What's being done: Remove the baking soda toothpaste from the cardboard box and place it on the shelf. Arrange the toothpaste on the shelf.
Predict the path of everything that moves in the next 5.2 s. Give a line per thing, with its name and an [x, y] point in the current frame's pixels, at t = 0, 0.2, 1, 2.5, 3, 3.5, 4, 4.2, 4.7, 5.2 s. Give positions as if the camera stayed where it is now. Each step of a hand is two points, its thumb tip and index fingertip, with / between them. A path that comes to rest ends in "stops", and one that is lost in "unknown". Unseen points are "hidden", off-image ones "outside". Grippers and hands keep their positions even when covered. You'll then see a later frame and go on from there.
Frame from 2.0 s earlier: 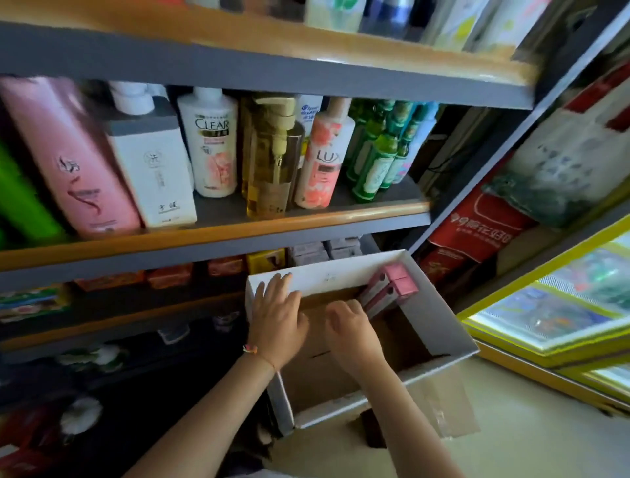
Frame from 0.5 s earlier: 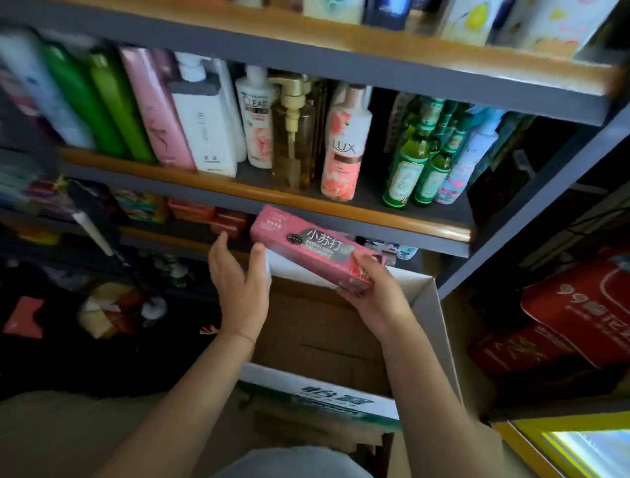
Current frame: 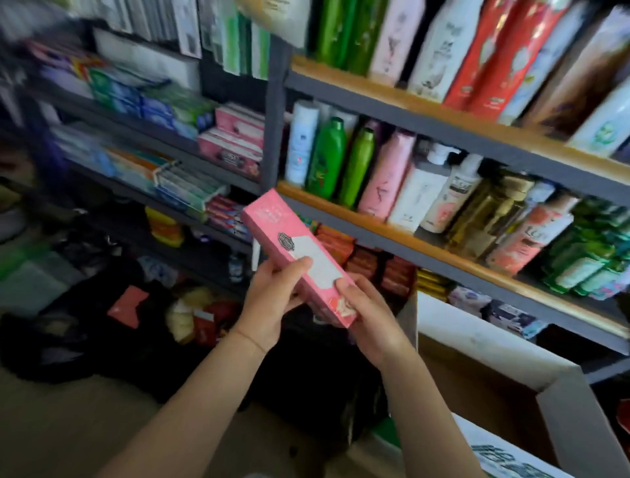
pink baking soda toothpaste boxes: [300, 258] [238, 246] [197, 128] [254, 158] [254, 158] [254, 158] hidden hidden hidden hidden
left hand: [307, 260]/[305, 254] [234, 242]/[239, 241] [193, 131]/[203, 139] [181, 153]/[182, 161] [115, 138]/[117, 145] [48, 82]/[54, 85] [60, 94]/[57, 67] [56, 89]/[55, 65] [53, 89]/[54, 69] [56, 89]/[50, 65]
right hand: [333, 280]/[328, 282] [257, 266]/[257, 263] [189, 136]/[210, 109] [189, 135]/[188, 134] [147, 147]/[150, 155] [76, 76]/[77, 74] [58, 64]/[62, 40] [52, 66]/[64, 45] [50, 67]/[64, 49] [54, 62]/[61, 43]

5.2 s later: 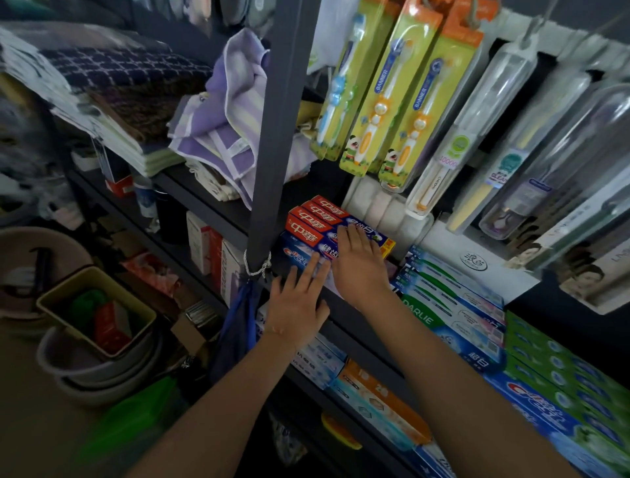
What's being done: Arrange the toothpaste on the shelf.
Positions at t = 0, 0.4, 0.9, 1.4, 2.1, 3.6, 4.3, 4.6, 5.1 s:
red and blue toothpaste multipack: [337, 230] [336, 232] [335, 232] [336, 229] [335, 231] [326, 237] [334, 241] stops
left hand: [324, 298]/[323, 257] [322, 298]/[320, 258] [323, 299]/[320, 260] [335, 270]/[332, 233] [325, 266]/[313, 224] [374, 310]/[312, 270] [373, 304]/[309, 263] [377, 304]/[311, 263] [372, 306]/[311, 258]
right hand: [332, 256]/[344, 222] [337, 258]/[343, 223] [324, 258]/[333, 225] [342, 243]/[343, 225] [325, 249]/[346, 210] [321, 255]/[337, 216] [386, 244]/[393, 233] [396, 278]/[411, 254] [387, 255]/[390, 251]

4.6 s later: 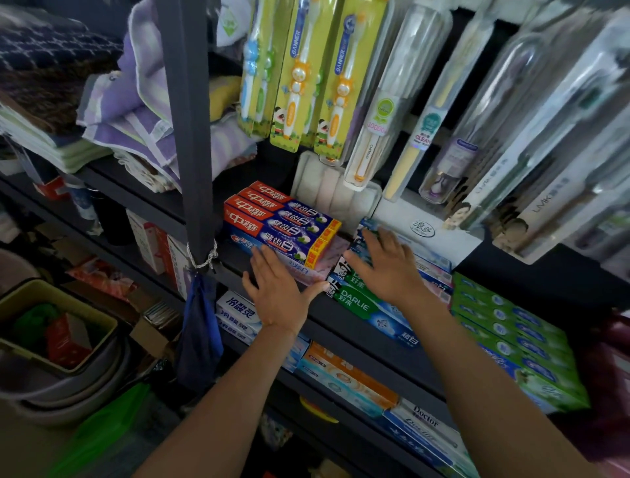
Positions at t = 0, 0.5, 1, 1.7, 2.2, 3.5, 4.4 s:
green and blue Darlie toothpaste stack: [394, 286] [394, 286] [394, 286] [394, 286] [400, 283] [384, 289] [407, 298]
left hand: [330, 281]/[261, 247] [326, 284]/[260, 242] [327, 282]/[262, 234] [319, 288]/[276, 253] [339, 303]/[330, 268] [320, 291]/[322, 261] [349, 331]/[344, 301]
right hand: [346, 253]/[362, 228] [337, 231]/[342, 227] [339, 227]/[340, 212] [347, 226]/[339, 235] [360, 283]/[371, 265] [350, 226]/[349, 216] [372, 295]/[383, 260]

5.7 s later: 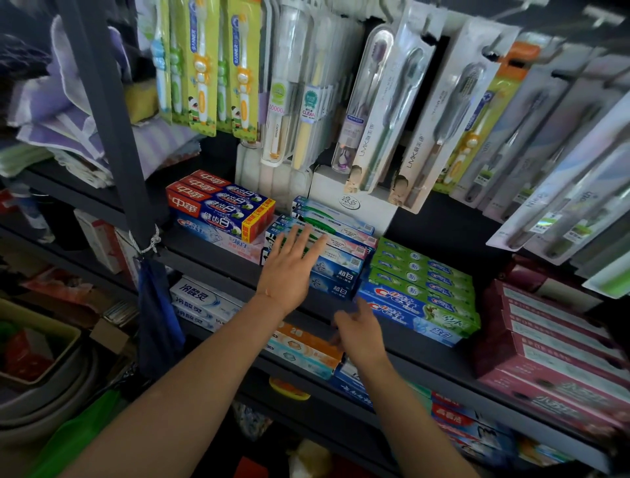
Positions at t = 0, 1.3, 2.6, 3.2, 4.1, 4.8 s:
left hand: [302, 269]/[322, 231] [287, 268]/[267, 228] [296, 265]/[304, 225] [311, 262]/[310, 225] [310, 275]/[304, 234] [323, 271]/[314, 214]
right hand: [337, 316]/[356, 295] [337, 298]/[353, 282] [337, 262]/[348, 235] [333, 267]/[341, 240] [327, 237]/[331, 245] [322, 219]/[330, 219]

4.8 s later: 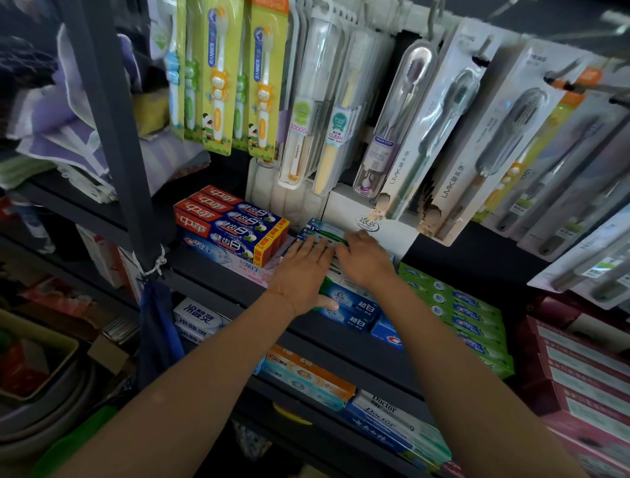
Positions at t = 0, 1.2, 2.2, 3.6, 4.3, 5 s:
left hand: [340, 302]/[331, 238] [340, 305]/[329, 238] [394, 298]/[376, 253] [371, 273]/[362, 246] [317, 326]/[294, 289] [304, 305]/[270, 273]
right hand: [340, 244]/[346, 242] [361, 252]/[362, 241] [421, 268]/[416, 254] [376, 243]/[375, 252] [359, 345]/[368, 327] [356, 345]/[369, 327]

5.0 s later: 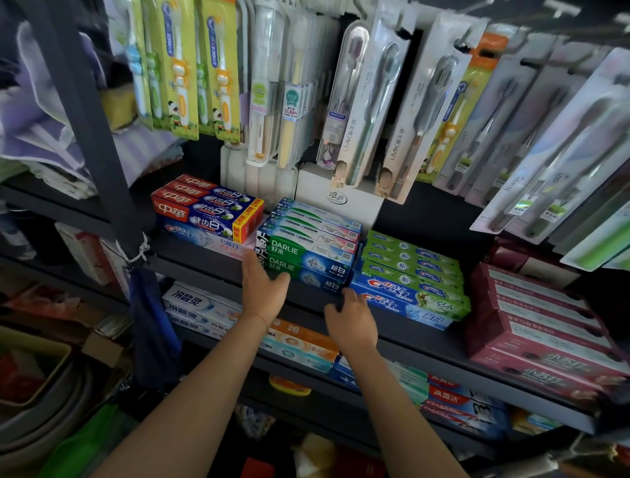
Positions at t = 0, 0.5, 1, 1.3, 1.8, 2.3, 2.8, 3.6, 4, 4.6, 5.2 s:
left hand: [283, 273]/[250, 248] [284, 273]/[251, 246] [286, 274]/[250, 247] [285, 274]/[250, 247] [369, 298]/[370, 308] [383, 309]/[378, 300] [382, 298]/[380, 303] [430, 269]/[418, 245] [431, 273]/[420, 249] [403, 294]/[406, 296] [405, 305]/[406, 312]
right hand: [332, 303]/[344, 288] [331, 300]/[346, 280] [328, 301]/[348, 277] [329, 301]/[347, 277] [389, 300]/[409, 241] [390, 274]/[399, 243] [421, 270]/[436, 243] [455, 282]/[459, 280] [457, 291]/[460, 283] [402, 245]/[407, 237] [386, 244]/[395, 251]

